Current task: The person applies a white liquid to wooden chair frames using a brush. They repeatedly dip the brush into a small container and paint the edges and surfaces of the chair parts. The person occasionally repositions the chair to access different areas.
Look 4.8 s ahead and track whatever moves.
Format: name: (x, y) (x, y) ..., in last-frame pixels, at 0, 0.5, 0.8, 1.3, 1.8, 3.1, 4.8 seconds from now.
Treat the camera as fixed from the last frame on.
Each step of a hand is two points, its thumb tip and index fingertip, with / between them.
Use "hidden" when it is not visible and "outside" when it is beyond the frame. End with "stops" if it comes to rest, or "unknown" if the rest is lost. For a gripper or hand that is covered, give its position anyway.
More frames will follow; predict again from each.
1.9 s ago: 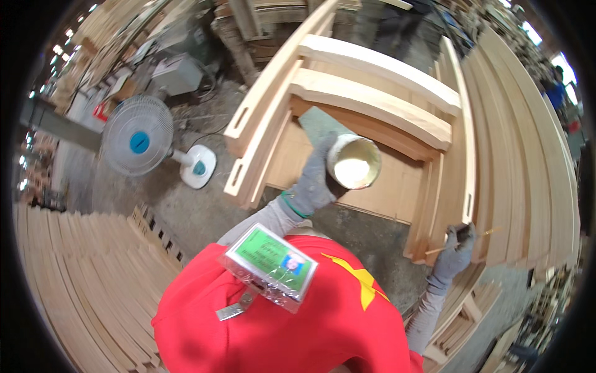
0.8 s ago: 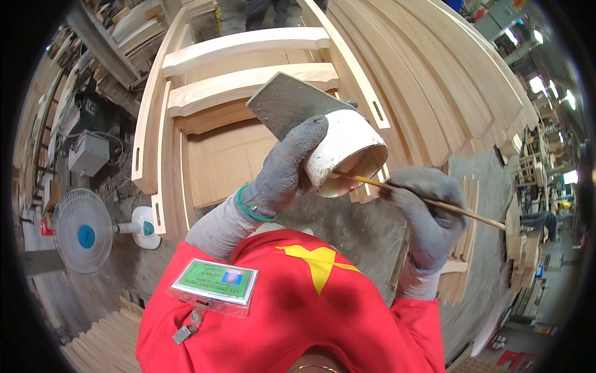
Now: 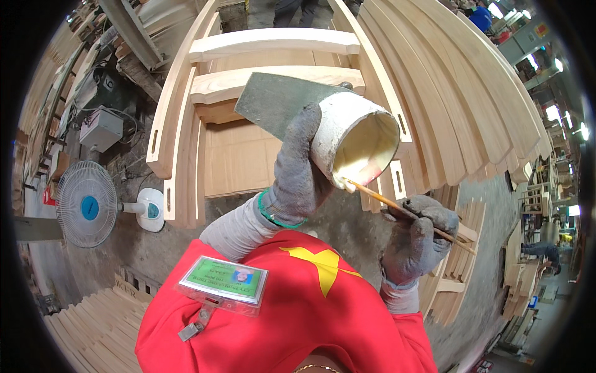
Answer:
white glue cup with flat grey-green tab: (352, 138) (349, 132) (315, 135) (290, 139) (281, 138) (270, 132) (240, 218)
thin wooden brush stick: (408, 214) (400, 211) (450, 201) (439, 200) (441, 186) (433, 180) (342, 236)
left hand: (305, 109)/(343, 100) (311, 111)/(342, 102) (294, 119)/(310, 108) (262, 124)/(282, 116) (253, 123)/(277, 115) (243, 121)/(264, 109) (199, 236)/(210, 190)
right hand: (416, 219)/(426, 211) (418, 222)/(423, 218) (441, 191)/(442, 196) (428, 189)/(429, 197) (430, 177)/(431, 183) (417, 178)/(418, 178) (325, 243)/(327, 232)

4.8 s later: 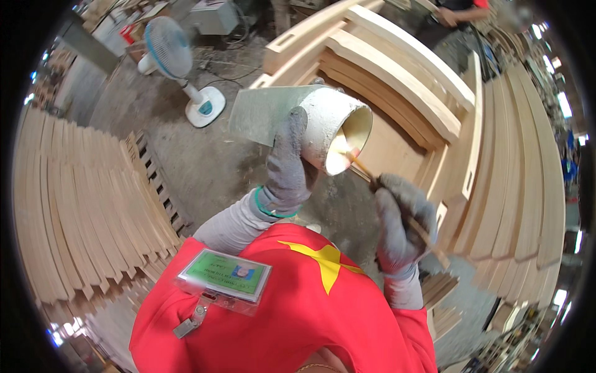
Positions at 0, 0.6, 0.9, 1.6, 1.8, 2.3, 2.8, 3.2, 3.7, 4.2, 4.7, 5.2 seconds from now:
white glue cup with flat grey-green tab: (331, 129) (203, 72) (171, 78) (174, 116) (166, 134) (162, 137) (159, 138) (158, 142) (157, 142) (155, 142) (153, 144) (149, 148)
thin wooden brush stick: (396, 205) (256, 114) (218, 113) (288, 43) (282, 49) (280, 50) (275, 48) (269, 48) (279, 47) (270, 53) (261, 65) (264, 61)
left hand: (292, 110)/(321, 94) (157, 92)/(186, 63) (145, 99)/(157, 75) (195, 112)/(164, 108) (191, 129)/(155, 123) (182, 140)/(145, 135) (181, 138)/(144, 134) (182, 139)/(144, 137) (179, 140)/(143, 137) (178, 142)/(137, 141) (175, 141)/(137, 141) (170, 147)/(133, 145)
right hand: (378, 202)/(388, 192) (255, 131)/(264, 116) (216, 118)/(225, 106) (283, 38)/(281, 41) (274, 47)/(273, 50) (275, 45)/(274, 45) (266, 50)/(268, 47) (259, 54)/(260, 52) (274, 45)/(274, 43) (260, 58)/(263, 58) (250, 76)/(257, 74) (255, 71)/(259, 69)

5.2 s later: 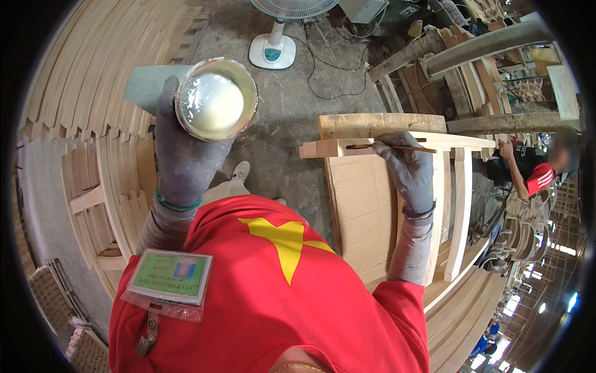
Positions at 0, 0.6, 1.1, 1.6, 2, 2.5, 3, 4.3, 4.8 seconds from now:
white glue cup with flat grey-green tab: (214, 99) (214, 101) (215, 97) (255, 98) (300, 117) (338, 107) (346, 218) (374, 187) (374, 187)
thin wooden brush stick: (393, 146) (396, 144) (406, 150) (435, 172) (376, 182) (406, 249) (366, 286) (377, 226) (377, 226)
left hand: (237, 120)/(202, 75) (239, 124)/(189, 76) (238, 120)/(188, 70) (269, 127)/(251, 71) (281, 73)/(321, 89) (341, 132)/(353, 95) (358, 196)/(361, 215) (343, 163)/(356, 159) (344, 168)/(353, 165)
right hand: (379, 145)/(381, 144) (385, 143)/(388, 141) (400, 152)/(402, 144) (424, 170)/(433, 162) (347, 176)/(372, 176) (378, 247)/(387, 251) (358, 278)/(373, 275) (365, 264)/(373, 267) (362, 264)/(370, 266)

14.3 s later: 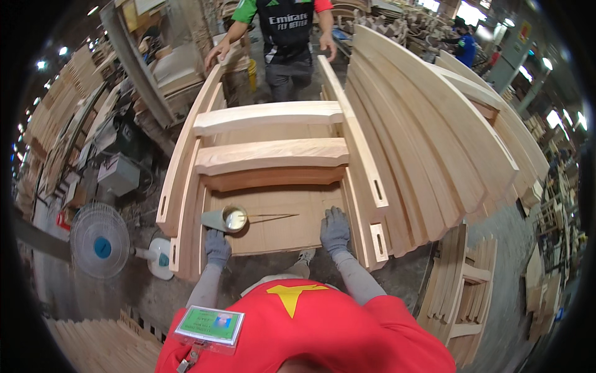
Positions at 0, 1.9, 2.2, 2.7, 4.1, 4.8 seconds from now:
white glue cup with flat grey-green tab: (232, 219) (232, 219) (232, 219) (235, 215) (154, 274) (126, 281)
thin wooden brush stick: (269, 215) (269, 215) (269, 215) (272, 213) (211, 274) (170, 298)
wooden chair frame with curved crossbar: (272, 153) (270, 129) (269, 123) stops
left hand: (225, 238)/(222, 229) (179, 236)/(170, 232) (202, 265)/(196, 257) (230, 225)/(225, 220) (147, 278)/(154, 254) (132, 291)/(129, 269)
right hand: (323, 219)/(328, 210) (374, 231)/(378, 220) (357, 238)/(358, 229) (274, 209)/(270, 212) (205, 279)/(203, 269) (174, 302)/(171, 294)

